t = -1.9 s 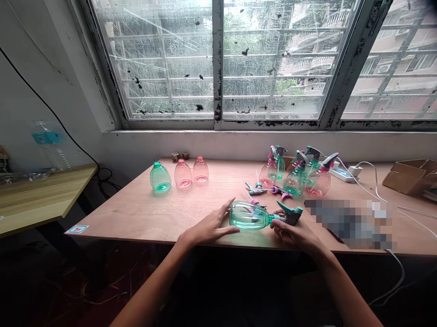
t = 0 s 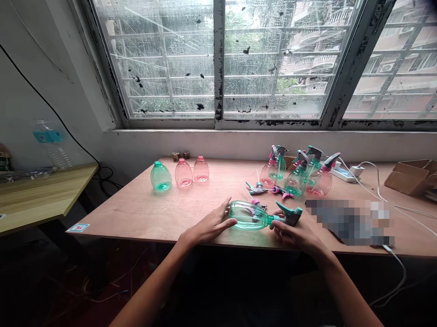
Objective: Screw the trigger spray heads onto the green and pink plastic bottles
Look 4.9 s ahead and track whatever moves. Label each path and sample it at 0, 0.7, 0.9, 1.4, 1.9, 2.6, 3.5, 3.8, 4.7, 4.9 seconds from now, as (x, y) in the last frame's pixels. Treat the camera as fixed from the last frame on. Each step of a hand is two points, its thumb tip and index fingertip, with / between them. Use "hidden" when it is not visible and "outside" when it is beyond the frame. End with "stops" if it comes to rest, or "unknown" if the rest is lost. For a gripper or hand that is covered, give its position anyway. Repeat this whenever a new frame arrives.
left hand: (237, 225)/(232, 197) (240, 239)/(234, 198) (239, 247)/(234, 198) (240, 244)/(235, 198) (240, 243)/(235, 199) (240, 236)/(233, 197) unknown

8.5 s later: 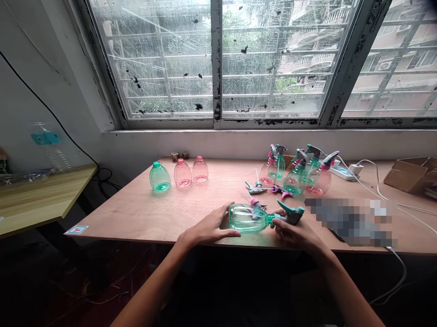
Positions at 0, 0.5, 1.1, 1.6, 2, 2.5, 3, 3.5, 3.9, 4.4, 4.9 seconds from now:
left hand: (240, 237)/(238, 202) (237, 226)/(233, 199) (239, 235)/(233, 199) (239, 231)/(232, 198) (239, 240)/(232, 199) (240, 243)/(235, 199) (240, 242)/(232, 197) (239, 232)/(232, 198) (238, 232)/(233, 199) (240, 241)/(235, 199) (240, 241)/(234, 199)

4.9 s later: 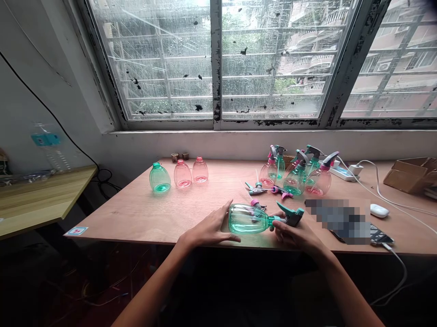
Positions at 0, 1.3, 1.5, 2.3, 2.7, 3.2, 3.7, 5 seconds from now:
left hand: (240, 242)/(234, 200) (239, 231)/(236, 201) (236, 224)/(235, 200) (240, 238)/(234, 199) (238, 227)/(237, 200) (238, 231)/(238, 200) (238, 236)/(232, 196) (235, 226)/(233, 200)

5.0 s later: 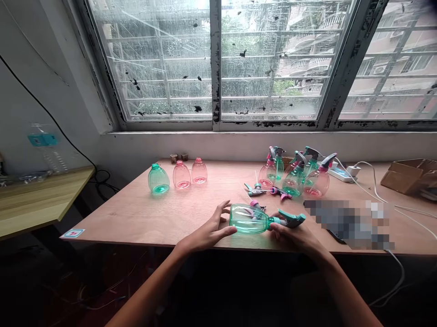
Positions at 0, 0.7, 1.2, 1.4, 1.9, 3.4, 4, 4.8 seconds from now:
green spray bottle with teal trigger head: (250, 219) (234, 216) (236, 218) (238, 219) (239, 217) (234, 229) (223, 240) (256, 219)
left hand: (235, 228)/(232, 201) (220, 232)/(218, 202) (222, 223)/(221, 202) (224, 236)/(221, 201) (227, 233)/(226, 203) (216, 242)/(223, 204) (202, 223)/(212, 218) (233, 236)/(231, 214)
right hand: (269, 224)/(269, 222) (255, 218)/(258, 221) (257, 221)/(256, 220) (259, 219)/(262, 223) (259, 218)/(259, 220) (260, 228)/(260, 230) (249, 230)/(253, 245) (263, 224)/(265, 207)

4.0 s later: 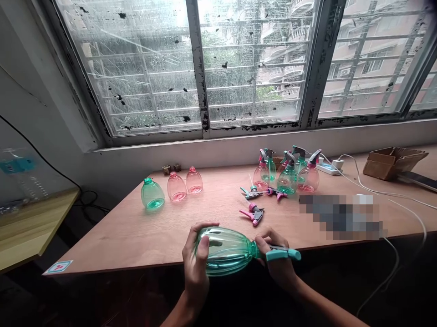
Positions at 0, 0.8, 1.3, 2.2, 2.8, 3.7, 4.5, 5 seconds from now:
green spray bottle with teal trigger head: (229, 251) (259, 223) (302, 202) (291, 190) stops
pink plastic bottle: (176, 188) (176, 188) (176, 188) (176, 188) (180, 191) (207, 212) (228, 221) (230, 221)
pink and grey trigger spray head: (255, 214) (255, 214) (255, 214) (255, 214) (255, 214) (274, 212) (267, 219) (265, 218)
left hand: (206, 235)/(214, 228) (238, 244)/(233, 221) (217, 231)/(213, 217) (194, 183)/(179, 169) (187, 186)/(184, 180) (209, 222)/(197, 200) (221, 236)/(218, 206) (227, 237)/(221, 207)
right hand: (253, 236)/(259, 250) (265, 227)/(265, 209) (295, 204)/(309, 189) (283, 197)/(304, 177) (259, 225)/(254, 202) (282, 211)/(264, 207) (283, 209)/(253, 214) (279, 206)/(255, 214)

